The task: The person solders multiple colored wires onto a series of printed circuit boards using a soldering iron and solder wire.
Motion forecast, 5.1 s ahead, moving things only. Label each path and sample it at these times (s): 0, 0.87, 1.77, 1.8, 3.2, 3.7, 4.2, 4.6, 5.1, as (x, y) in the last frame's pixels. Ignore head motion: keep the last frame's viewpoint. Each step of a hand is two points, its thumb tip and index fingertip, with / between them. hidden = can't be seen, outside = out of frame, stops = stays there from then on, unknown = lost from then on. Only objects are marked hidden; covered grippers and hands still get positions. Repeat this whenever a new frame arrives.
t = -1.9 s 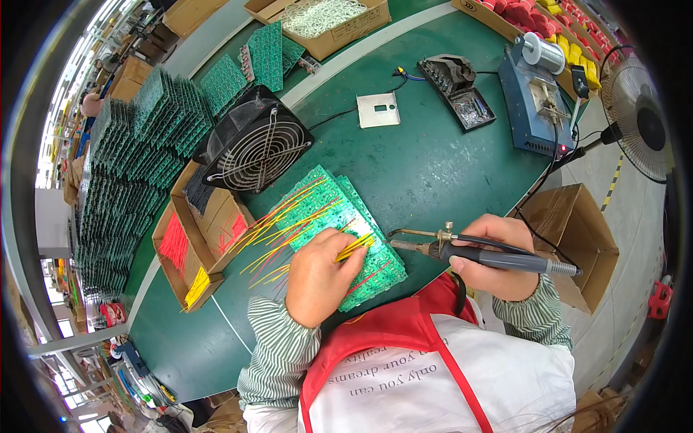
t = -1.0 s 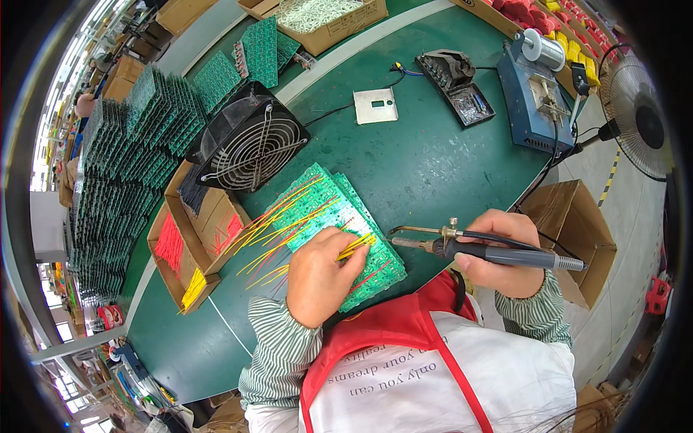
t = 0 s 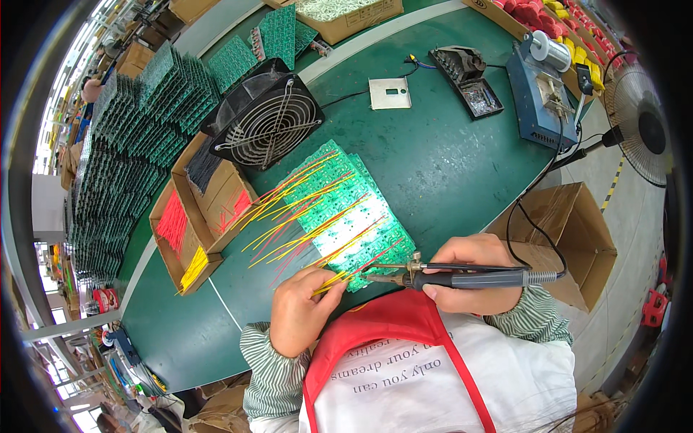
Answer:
soldering iron with gray handle: (460, 279) (465, 274) (474, 267) (475, 267) (499, 256) (508, 252) (506, 247) (512, 235) (488, 213)
bunch of yellow wires: (328, 285) (305, 271) (349, 273) (349, 273) (291, 232) (384, 250) (385, 245) (313, 264) (194, 262)
left hand: (342, 286)/(334, 281) (311, 278)/(304, 274) (359, 274)/(352, 270) (359, 275)/(352, 270) (300, 246)/(295, 241) (393, 252)/(383, 247) (393, 249)/(384, 244) (316, 268)/(310, 263) (188, 255)/(184, 250)
right hand: (432, 291)/(438, 277) (437, 285)/(445, 271) (447, 277)/(455, 262) (449, 277)/(456, 261) (474, 262)/(481, 247) (483, 257)/(490, 243) (483, 254)/(489, 239) (487, 241)/(493, 224) (464, 216)/(472, 204)

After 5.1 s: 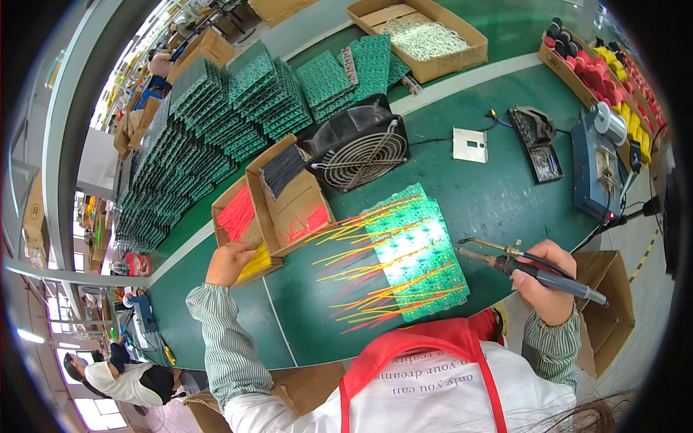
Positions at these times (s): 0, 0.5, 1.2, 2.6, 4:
soldering iron with gray handle: (536, 275) (526, 256) (525, 253) (530, 253) (455, 233)
bunch of black wires: hidden hidden (283, 165) (277, 182) (353, 231)
left hand: (248, 250)/(245, 244) (295, 198)/(294, 195) (294, 178)/(293, 177) (296, 194)/(293, 196) (364, 236)/(359, 227)
right hand: (517, 274)/(525, 265) (505, 256)/(515, 249) (503, 251)/(512, 246) (503, 250)/(510, 243) (427, 237)/(438, 227)

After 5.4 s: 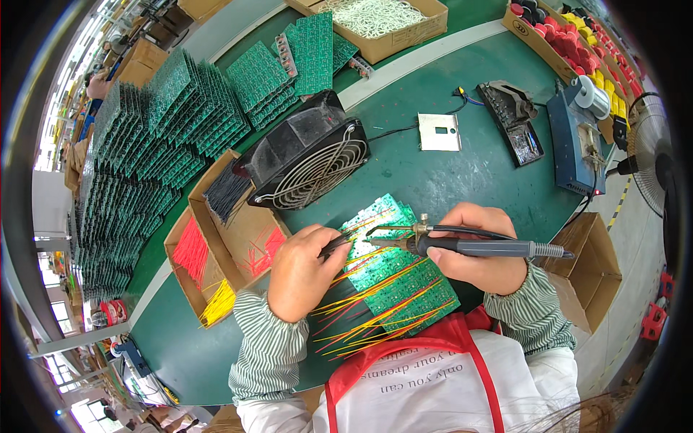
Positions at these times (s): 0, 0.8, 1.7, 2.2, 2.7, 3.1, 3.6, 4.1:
soldering iron with gray handle: (463, 247) (476, 244) (486, 235) (499, 233) (497, 228) (496, 228) (497, 266) (456, 280)
bunch of black wires: (334, 246) (283, 226) (353, 235) (320, 219) (367, 221) (367, 222) (307, 255) (331, 282)
left hand: (345, 248)/(335, 242) (301, 233)/(295, 227) (364, 238)/(356, 231) (326, 224)/(322, 216) (378, 225)/(370, 219) (379, 225)/(370, 219) (317, 257)/(309, 252) (343, 283)/(337, 278)
right hand: (432, 254)/(441, 240) (446, 249)/(454, 236) (456, 241)/(463, 228) (470, 239)/(476, 227) (469, 232)/(475, 220) (467, 233)/(473, 221) (467, 272)/(475, 256) (426, 288)/(434, 273)

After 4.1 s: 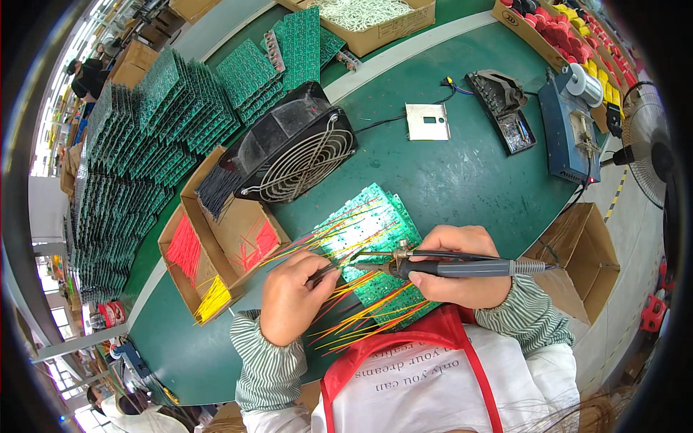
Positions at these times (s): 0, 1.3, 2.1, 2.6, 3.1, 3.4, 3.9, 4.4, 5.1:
soldering iron with gray handle: (446, 268) (466, 259) (485, 253) (485, 249) (492, 249) (503, 244) (498, 241) (509, 254) (463, 290)
bunch of black wires: (321, 274) (339, 262) (328, 256) (355, 251) (350, 250) (352, 243) (373, 236) (334, 244) (339, 293)
left hand: (333, 274)/(326, 270) (351, 261)/(342, 257) (334, 251)/(327, 244) (366, 252)/(357, 247) (353, 249)/(345, 245) (356, 242)/(348, 236) (381, 237)/(372, 231) (337, 247)/(330, 240) (351, 295)/(343, 289)
right hand: (416, 277)/(424, 261) (438, 265)/(446, 252) (457, 259)/(464, 245) (456, 255)/(463, 242) (465, 255)/(472, 239) (475, 249)/(481, 235) (471, 247)/(479, 232) (483, 261)/(490, 245) (435, 301)/(441, 284)

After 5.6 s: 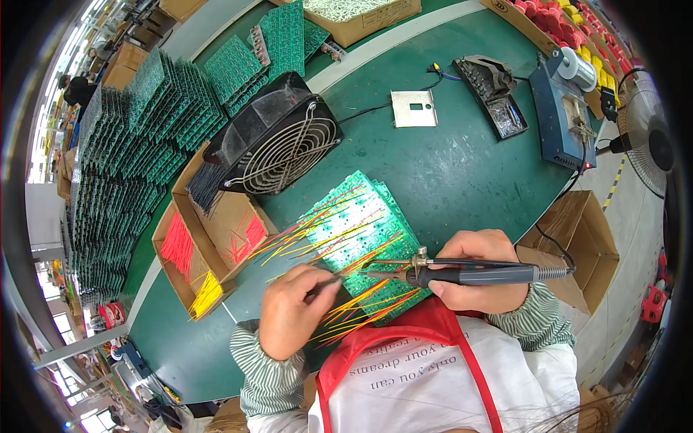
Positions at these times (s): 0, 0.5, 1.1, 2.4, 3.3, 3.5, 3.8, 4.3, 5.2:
soldering iron with gray handle: (465, 276) (478, 270) (477, 267) (466, 279) (499, 264) (493, 263) (487, 262) (499, 262) (506, 254)
bunch of black wires: (323, 286) (344, 277) (344, 276) (328, 280) (361, 260) (364, 260) (362, 261) (362, 260) (375, 247)
left hand: (334, 286)/(327, 279) (353, 276)/(345, 268) (355, 275)/(346, 269) (341, 284)/(332, 279) (368, 264)/(361, 256) (371, 262)/(363, 257) (372, 262)/(363, 257) (366, 261)/(359, 255) (384, 249)/(375, 244)
right hand: (437, 287)/(443, 270) (448, 280)/(456, 263) (449, 278)/(456, 261) (436, 288)/(442, 271) (472, 272)/(481, 256) (466, 270)/(474, 254) (460, 270)/(468, 254) (471, 270)/(480, 251) (479, 260)/(488, 245)

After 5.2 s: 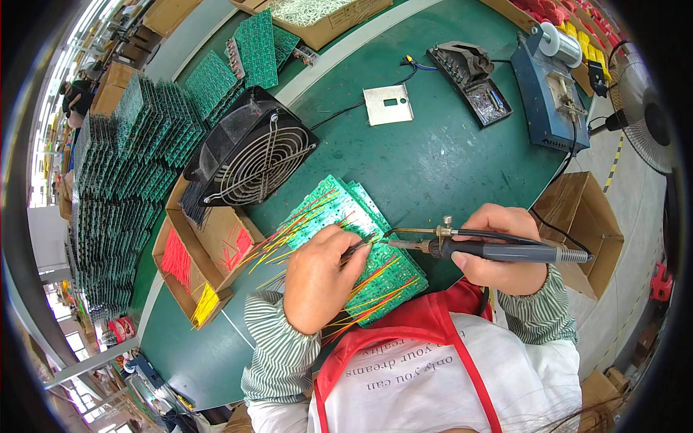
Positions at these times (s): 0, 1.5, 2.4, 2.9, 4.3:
soldering iron with gray handle: (486, 250) (437, 289) (443, 284) (474, 294) (455, 303)
bunch of black wires: (354, 250) (312, 288) (312, 284) (338, 306) (326, 308)
left hand: (363, 251)/(353, 247) (323, 289)/(315, 281) (324, 288)/(316, 284) (345, 307)/(339, 302) (339, 310)/(332, 305)
right hand: (457, 259)/(467, 242) (408, 299)/(415, 282) (415, 293)/(421, 276) (446, 304)/(458, 286) (429, 314)/(435, 299)

